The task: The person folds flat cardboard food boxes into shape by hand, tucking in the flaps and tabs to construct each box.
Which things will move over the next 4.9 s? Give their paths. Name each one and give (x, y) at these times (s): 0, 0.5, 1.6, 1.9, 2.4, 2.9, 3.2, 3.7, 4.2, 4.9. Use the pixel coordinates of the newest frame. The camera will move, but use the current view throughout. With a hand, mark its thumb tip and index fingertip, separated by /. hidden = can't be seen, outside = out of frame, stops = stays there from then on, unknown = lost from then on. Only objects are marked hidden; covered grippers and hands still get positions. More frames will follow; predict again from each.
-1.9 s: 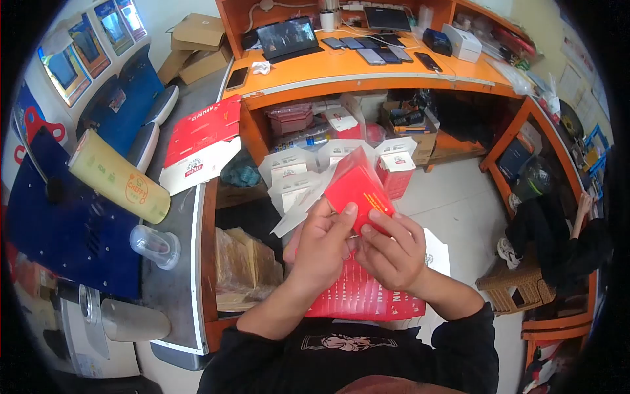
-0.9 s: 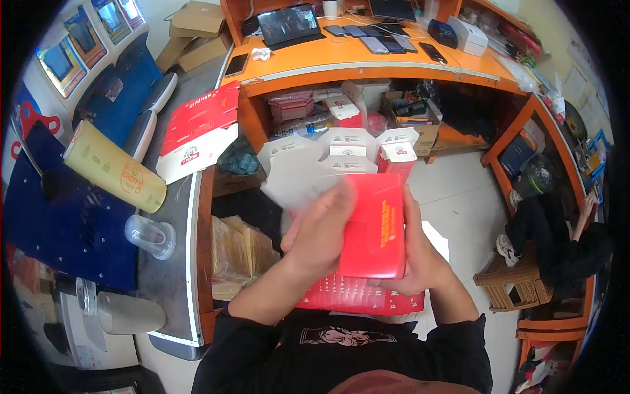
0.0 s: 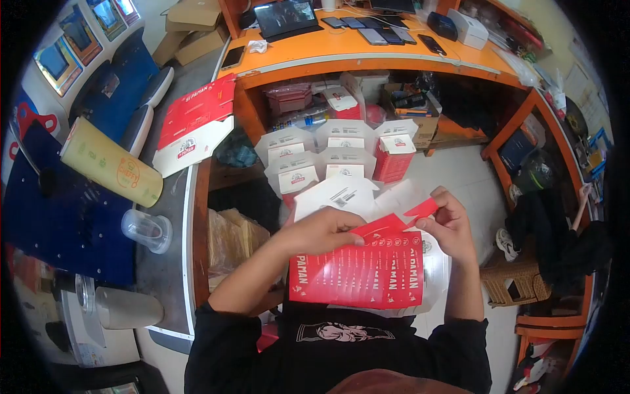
red and white cardboard food box: (369, 212) (360, 198) (334, 192) (349, 182) (349, 183) (350, 179) (377, 206) (388, 256) (373, 235) (359, 247)
left hand: (360, 243)/(367, 238) (358, 243)/(365, 243) (353, 223)/(357, 216) (348, 170)/(356, 162) (339, 146)/(344, 133) (373, 207)/(372, 177) (379, 230)/(384, 191) (385, 266)/(402, 252) (340, 227)/(374, 206) (360, 205)/(365, 183)
right hand: (418, 224)/(426, 215) (391, 240)/(398, 224) (375, 217)/(366, 207) (351, 216)/(363, 193) (372, 237)/(369, 229) (377, 222)/(381, 215) (382, 266)/(402, 190) (388, 286)/(411, 194) (405, 280)/(414, 194) (420, 270)/(390, 246)

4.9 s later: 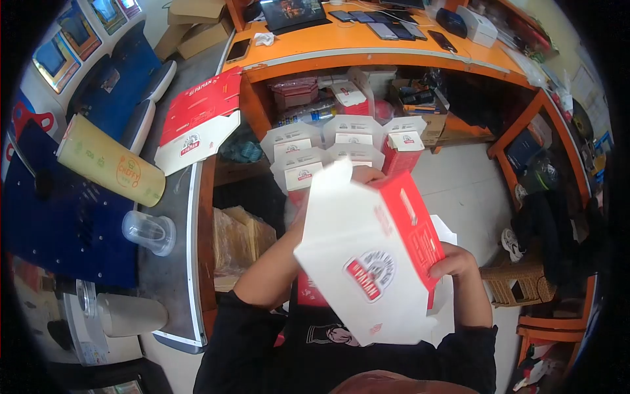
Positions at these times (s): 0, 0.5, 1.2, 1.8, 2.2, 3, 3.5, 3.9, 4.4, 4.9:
red and white cardboard food box: (374, 251) (393, 200) (433, 197) (440, 181) (453, 191) (472, 210) (475, 246) (455, 265) (444, 268) (438, 270)
stack of nested red food boxes: (310, 288) (310, 288) (310, 288) (310, 288) (310, 288) (310, 288) (310, 288) (310, 288) (390, 278) (392, 280)
left hand: (377, 208)/(382, 184) (355, 167)/(355, 168) (374, 166)/(384, 178) (411, 151)/(422, 149) (424, 158)/(430, 154) (451, 175)/(456, 171) (476, 224)/(466, 205) (437, 240)/(436, 229) (438, 236)/(430, 231) (442, 227)/(429, 232)
right hand: (436, 275)/(404, 249) (466, 232)/(454, 192) (450, 235)/(452, 219) (524, 267)/(488, 247) (534, 285)/(508, 248) (530, 324)/(503, 272) (461, 287)/(461, 278) (451, 306)/(450, 297) (441, 313)/(436, 302) (432, 251)/(430, 244)

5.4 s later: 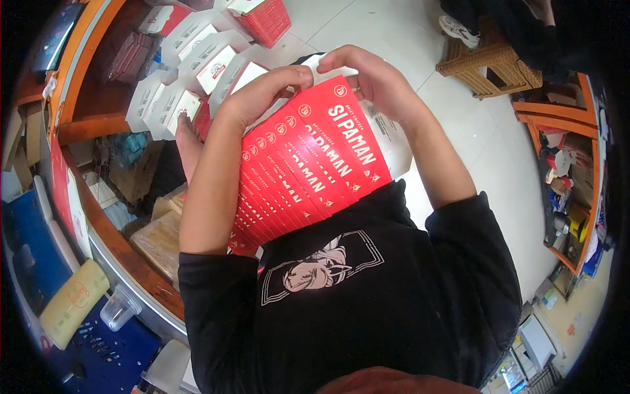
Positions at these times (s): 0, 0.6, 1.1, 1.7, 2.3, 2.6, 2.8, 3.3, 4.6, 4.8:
red and white cardboard food box: (352, 128) (348, 127) (353, 143) (349, 150) (335, 149) (340, 150) (339, 150) (336, 149) hidden hidden
red and white cardboard food box: (68, 197) (68, 197) (68, 197) (68, 197) hidden hidden hidden hidden (160, 100) (140, 75)
stack of nested red food boxes: (295, 172) (292, 179) (291, 182) (284, 185) (270, 179) (272, 179) (271, 178) (269, 179) (248, 232) (248, 232)
left hand: (304, 75)/(308, 88) (314, 115)/(297, 96) (326, 139)/(306, 110) (324, 138)/(301, 113) (101, 137)/(96, 137) (167, 119)/(157, 115) (169, 121)/(160, 115) (141, 129)/(134, 121) (35, 267)/(33, 230) (44, 272)/(30, 207)
right hand: (346, 63)/(327, 63) (391, 91)/(360, 76) (357, 86)/(333, 70) (323, 73)/(292, 90) (334, 82)/(310, 90) (336, 81)/(307, 93) (340, 77)/(308, 93) (341, 79)/(309, 97) (206, 187)/(132, 199) (167, 166)/(127, 120)

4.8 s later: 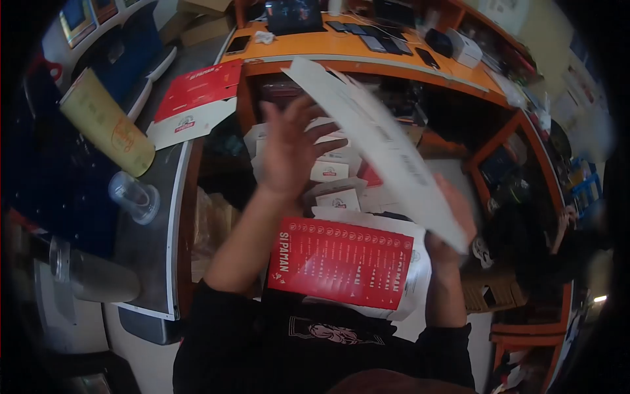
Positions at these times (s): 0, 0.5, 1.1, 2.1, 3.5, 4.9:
red and white cardboard food box: (379, 148) (436, 130) (437, 142) (440, 145) (374, 227) (390, 167)
left hand: (277, 105)/(317, 90) (417, 149)/(392, 92) (408, 134)/(391, 100) (392, 183)/(397, 180) (385, 276)/(391, 266) (395, 139)/(393, 125)
right hand: (424, 203)/(438, 185) (492, 175)/(507, 173) (464, 183)/(469, 159) (431, 200)/(428, 189) (415, 256)/(411, 248) (378, 236)/(392, 212)

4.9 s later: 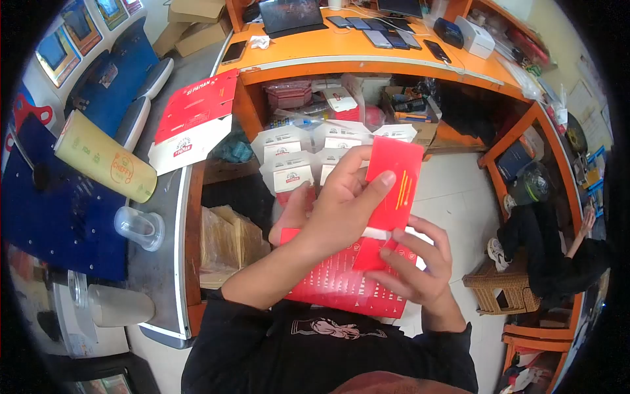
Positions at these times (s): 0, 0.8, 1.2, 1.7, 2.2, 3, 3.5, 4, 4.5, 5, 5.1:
red and white cardboard food box: (389, 197) (382, 184) (392, 198) (401, 241) (396, 253) (381, 205) (383, 191) (371, 188) (355, 218) (348, 204) (346, 206)
left hand: (391, 175)/(391, 154) (394, 184)/(398, 171) (390, 189)/(395, 175) (400, 242)/(406, 211) (411, 237)/(417, 216) (380, 253)/(390, 240) (374, 235)/(365, 215) (350, 230)/(358, 226) (337, 246)/(348, 244) (359, 243)/(359, 240) (362, 246)/(362, 242)
right hand: (373, 273)/(386, 253) (396, 232)/(405, 232) (390, 255)/(401, 258) (381, 282)/(419, 205) (376, 283)/(436, 198) (425, 205)/(442, 188) (425, 244)/(438, 239) (404, 237)/(417, 235) (373, 252)/(381, 241) (387, 251)/(392, 238) (389, 248)/(393, 236)

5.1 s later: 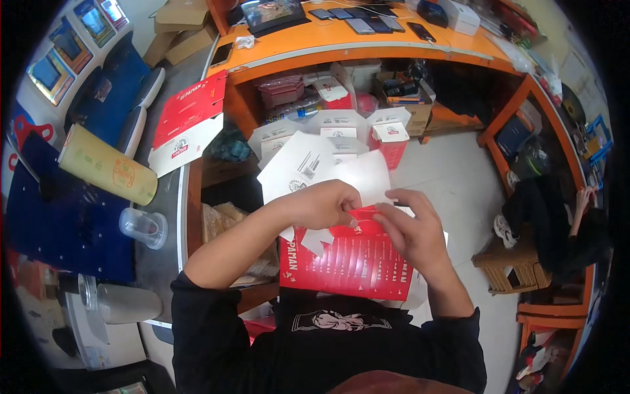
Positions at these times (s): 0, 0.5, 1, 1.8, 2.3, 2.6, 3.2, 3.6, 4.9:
red and white cardboard food box: (335, 185) (335, 202) (356, 209) (368, 169) (365, 177) (364, 172) (392, 231) (378, 239) (354, 234)
left hand: (355, 224)/(355, 221) (337, 242)/(343, 233) (349, 249)/(357, 242) (358, 153)/(374, 146) (341, 145)/(359, 136) (370, 182)/(379, 149) (384, 236)/(398, 201) (357, 270)/(381, 241) (340, 178)/(350, 156)
right hand: (381, 223)/(383, 210) (362, 238)/(370, 229) (378, 245)/(366, 216) (370, 207)/(398, 188) (388, 229)/(390, 217) (401, 224)/(405, 219) (385, 260)/(417, 159) (389, 274)/(414, 178) (410, 231)/(374, 228)

